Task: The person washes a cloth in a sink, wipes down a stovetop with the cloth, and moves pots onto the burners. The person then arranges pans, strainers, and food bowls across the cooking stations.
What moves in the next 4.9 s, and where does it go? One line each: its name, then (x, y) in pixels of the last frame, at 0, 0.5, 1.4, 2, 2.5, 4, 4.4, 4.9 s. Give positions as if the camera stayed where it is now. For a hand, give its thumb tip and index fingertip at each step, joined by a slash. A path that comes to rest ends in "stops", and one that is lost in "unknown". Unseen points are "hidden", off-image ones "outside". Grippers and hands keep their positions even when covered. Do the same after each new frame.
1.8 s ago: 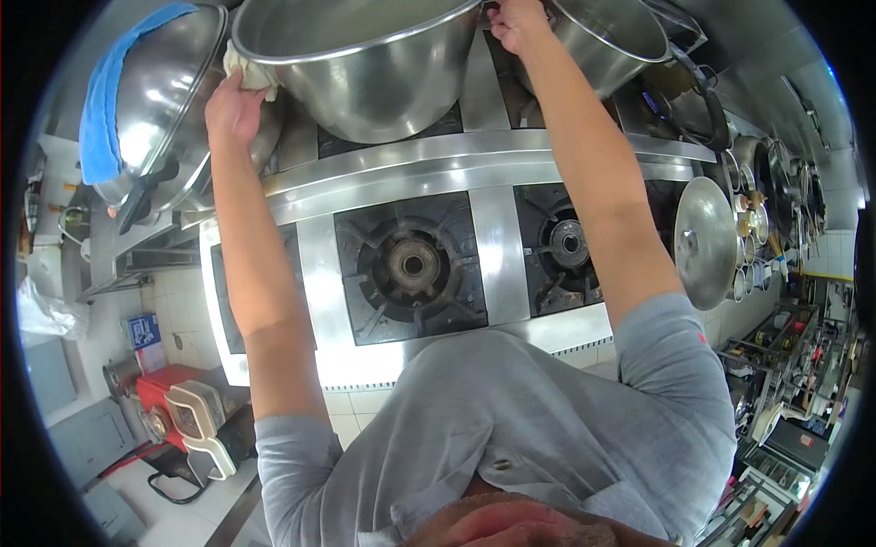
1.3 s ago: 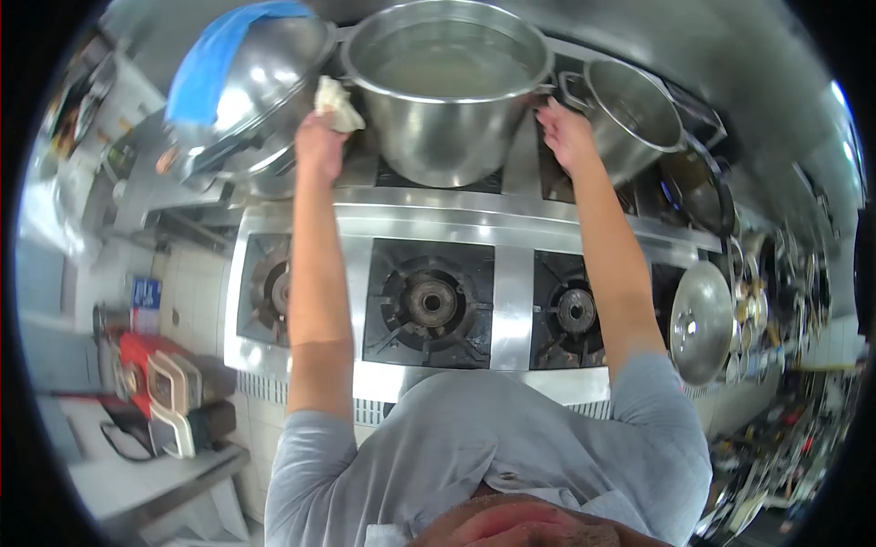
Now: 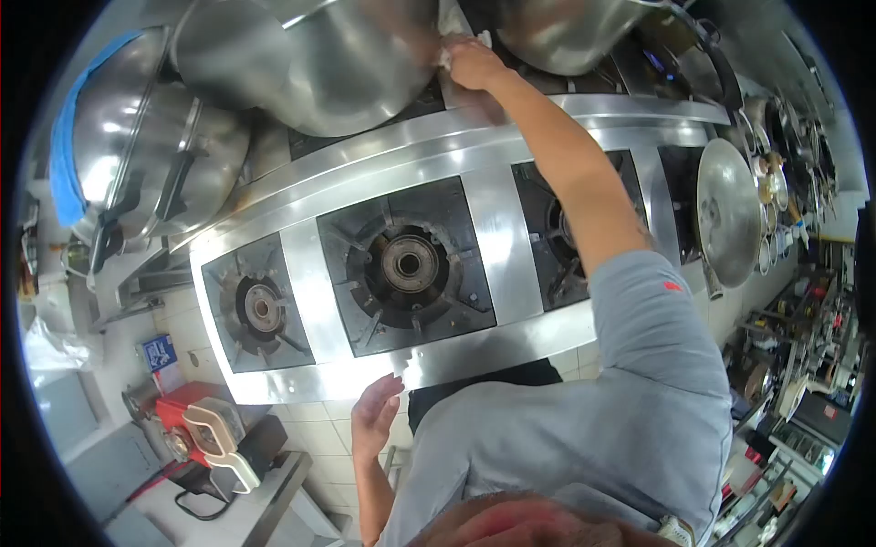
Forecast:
off-white wiping cloth: (453, 30) (444, 14) (572, 137) (493, 129) (555, 128) (164, 322) (306, 220) (298, 249)
left hand: (398, 404)/(391, 384) (403, 399)/(393, 376) (364, 468)/(357, 438) (326, 461)/(324, 437) (335, 461)/(331, 436) (213, 461)/(214, 446) (206, 445)/(209, 429) (215, 450)/(216, 428)
right hand: (458, 73)/(447, 56) (449, 39)/(448, 34) (540, 127)/(542, 129) (497, 126)/(497, 133) (515, 118)/(516, 126) (165, 315)/(167, 307) (300, 244)/(298, 228) (298, 279)/(292, 260)

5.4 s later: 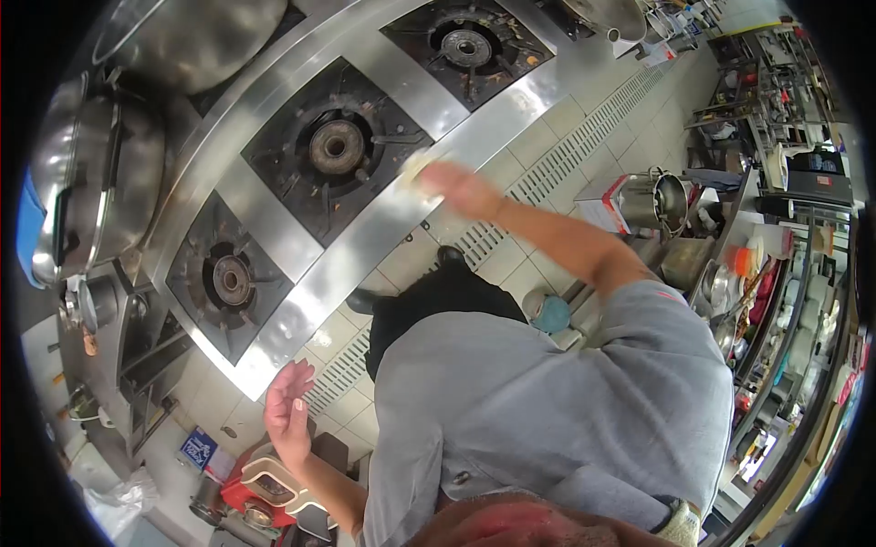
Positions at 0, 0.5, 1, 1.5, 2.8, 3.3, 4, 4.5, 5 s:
off-white wiping cloth: (418, 178) (395, 206) (465, 106) (456, 108) hidden hidden hidden hidden hidden
translucent plastic jug: hidden hidden hidden (109, 420) (109, 420) (109, 420) (107, 425) (111, 424) (100, 478)
left hand: (302, 400)/(292, 365) (390, 363)/(377, 330) (296, 405)/(293, 391) (305, 455)/(303, 445) (175, 502)/(177, 496) (161, 499)/(162, 494) (112, 443)/(110, 442) (103, 431)/(103, 426) (99, 487)/(97, 485)
right hand: (443, 194)/(424, 178) (425, 230)/(406, 226) (468, 134)/(460, 114) (447, 141)/(444, 120) (144, 420)/(133, 409) (123, 419)/(111, 407) (94, 417)/(95, 412) (86, 428)/(89, 430) (91, 416)/(92, 416)

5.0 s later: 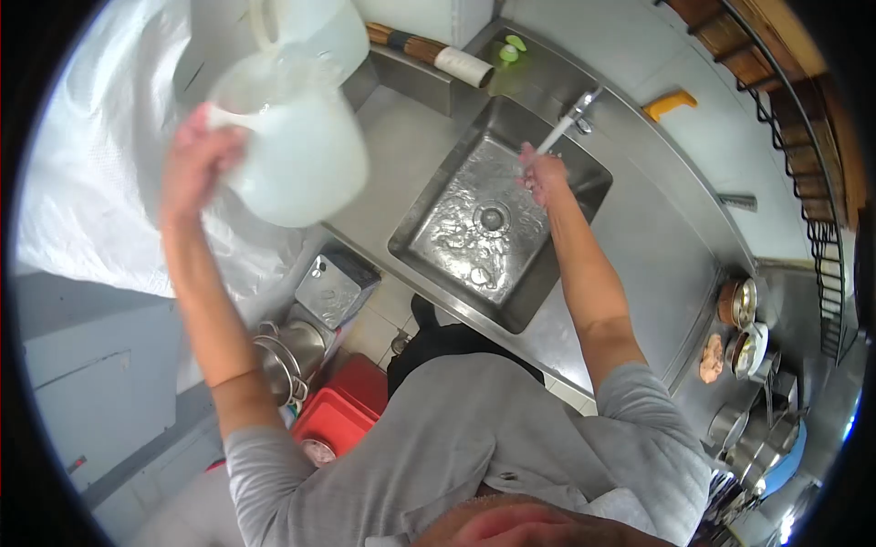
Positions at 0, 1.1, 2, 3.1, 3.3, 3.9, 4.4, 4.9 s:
translucent plastic jug: (290, 139) (242, 123) stops
domed steel steamer lid: (780, 454) (780, 454) (780, 454) (780, 454) (778, 457) (748, 513) outside (695, 516)
blue towel: (787, 462) (787, 462) (787, 462) (787, 462) (784, 461) (750, 522) outside (700, 520)
left hand: (237, 134)/(242, 110) (359, 265)/(358, 242) (663, 460)/(667, 448) (726, 430)/(731, 423) (728, 429)/(735, 422) unknown
right hand: (520, 149)/(517, 155) (582, 146)/(567, 148) (551, 504)/(548, 501) (775, 494)/(775, 495) (791, 481)/(789, 483) unknown

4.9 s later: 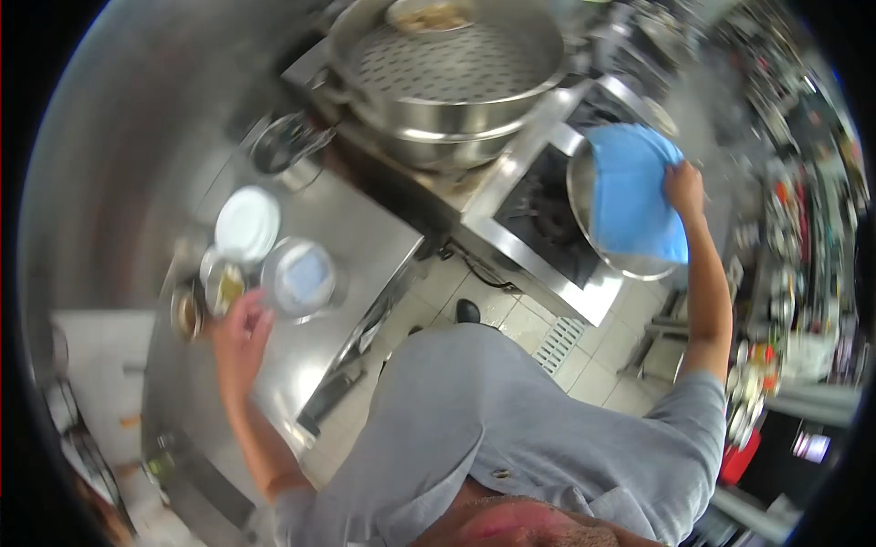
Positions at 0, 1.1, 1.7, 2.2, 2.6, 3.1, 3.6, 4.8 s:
domed steel steamer lid: (626, 202) (591, 193) stops
blue towel: (638, 191) (598, 191) stops
metal tongs: (304, 148) (283, 142) (268, 95) (491, 10) (475, 18) outside (248, 135) (275, 160)
steel bowl of meat pieces: (431, 15) (431, 15) (431, 15) (431, 15) (434, 14) outside (207, 161) (238, 210)
left hand: (268, 317)/(262, 295) (254, 420)/(246, 407) (249, 419)/(243, 406) (258, 386)/(249, 370) (268, 394)/(257, 379) (234, 368)/(235, 363) (220, 327)/(222, 326) (186, 333)/(195, 337)
right hand: (670, 165)/(678, 170) (294, 170)/(291, 151) (276, 94)/(304, 67) (523, 15)/outside (506, 17)/(515, 7) outside (238, 148)/(244, 117) (269, 163)/(273, 150)

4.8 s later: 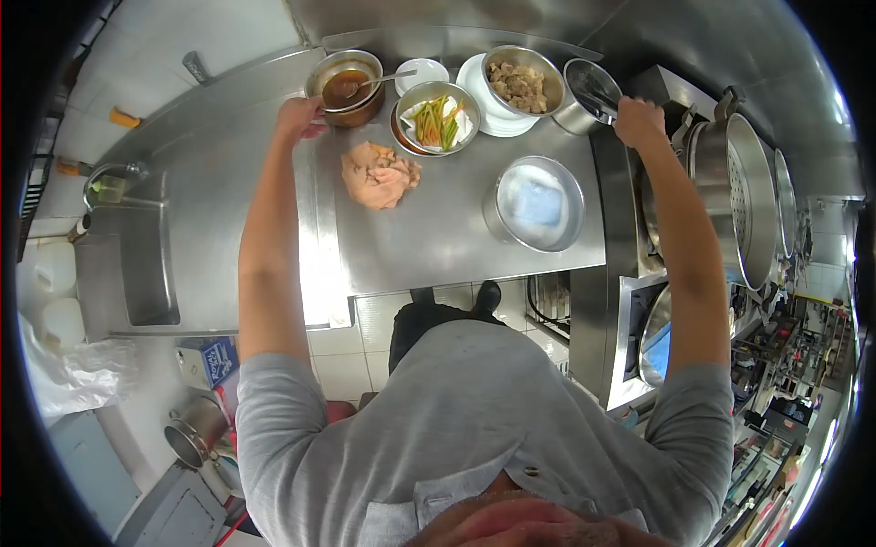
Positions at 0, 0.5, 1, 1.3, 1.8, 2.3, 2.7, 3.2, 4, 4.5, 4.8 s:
metal tongs: (605, 104) (633, 123) (633, 123) (633, 123) hidden hidden hidden hidden hidden hidden hidden
steel bowl of brown sauce with spoon: (345, 82) (331, 77) (290, 134) (299, 178) (646, 370) (686, 457) (693, 466) (686, 475) (680, 480) stops
steel bowl of sliced vegetables: (437, 119) (437, 118) (420, 125) (519, 229) (652, 451) (645, 489) (656, 498) (661, 497) stops
left hand: (321, 97)/(320, 110) (301, 92)/(303, 101) (246, 148)/(253, 152) (243, 187)/(243, 172) (649, 338)/(647, 323) (695, 445)/(694, 443) (699, 458)/(698, 456) (689, 471)/(688, 470) (743, 387)/(733, 394) (771, 312)/(764, 318) (768, 319)/(765, 320)
right hand: (616, 109)/(624, 105) (463, 129)/(460, 134) (446, 152)/(454, 147) (553, 261)/(546, 255) (647, 467)/(644, 462) (635, 502)/(633, 499) (649, 506)/(648, 503) (656, 501)/(655, 500) (677, 484)/(673, 482) (716, 437)/(714, 437) (729, 423)/(727, 424)

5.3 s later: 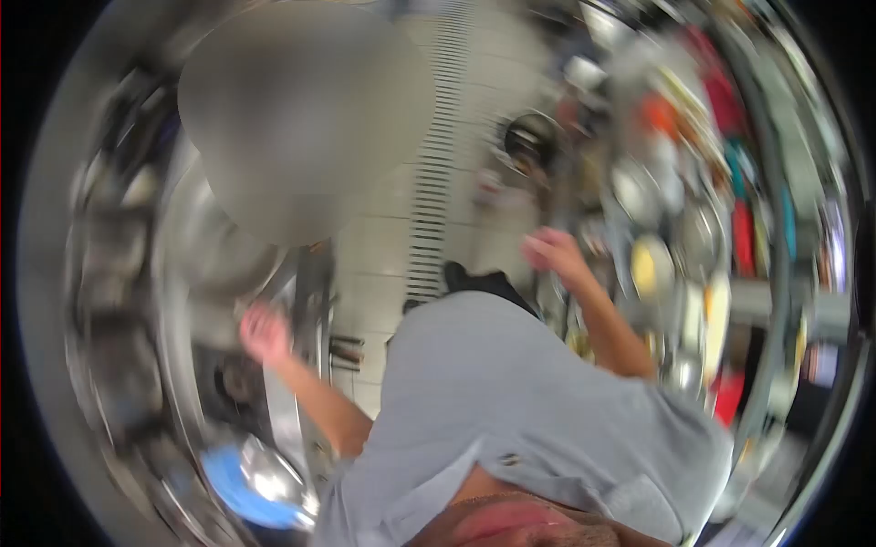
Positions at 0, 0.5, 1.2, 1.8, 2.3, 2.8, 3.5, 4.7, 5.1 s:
steel wok: (219, 239) (201, 267) stops
wide steel basin: (698, 239) (698, 239) (699, 245) (713, 223) (670, 149) (445, 63) (243, 96) (244, 53) (244, 53)
wooden-handled strainer: (697, 244) (697, 244) (697, 248) (709, 225) (665, 153) (443, 71) (234, 87) (192, 51) (208, 51)
wire-handled mesh strainer: hidden hidden (700, 250) (711, 225) (673, 152) (444, 67) (248, 105) (199, 80) (215, 74)
left hand: (247, 312)/(250, 306) (218, 344)/(233, 320) (626, 165)/(619, 165) (612, 215)/(602, 214) (599, 224)/(594, 224) (279, 133)/(326, 130) (247, 137)/(262, 133) (222, 100)/(226, 100) (240, 93)/(244, 96)
right hand: (528, 241)/(529, 249) (600, 276)/(594, 282) (701, 286)/(698, 282) (715, 268)/(713, 267) (701, 202)/(698, 204) (519, 69)/(517, 68) (287, 66)/(291, 68) (234, 106)/(235, 108) (251, 106)/(252, 109)

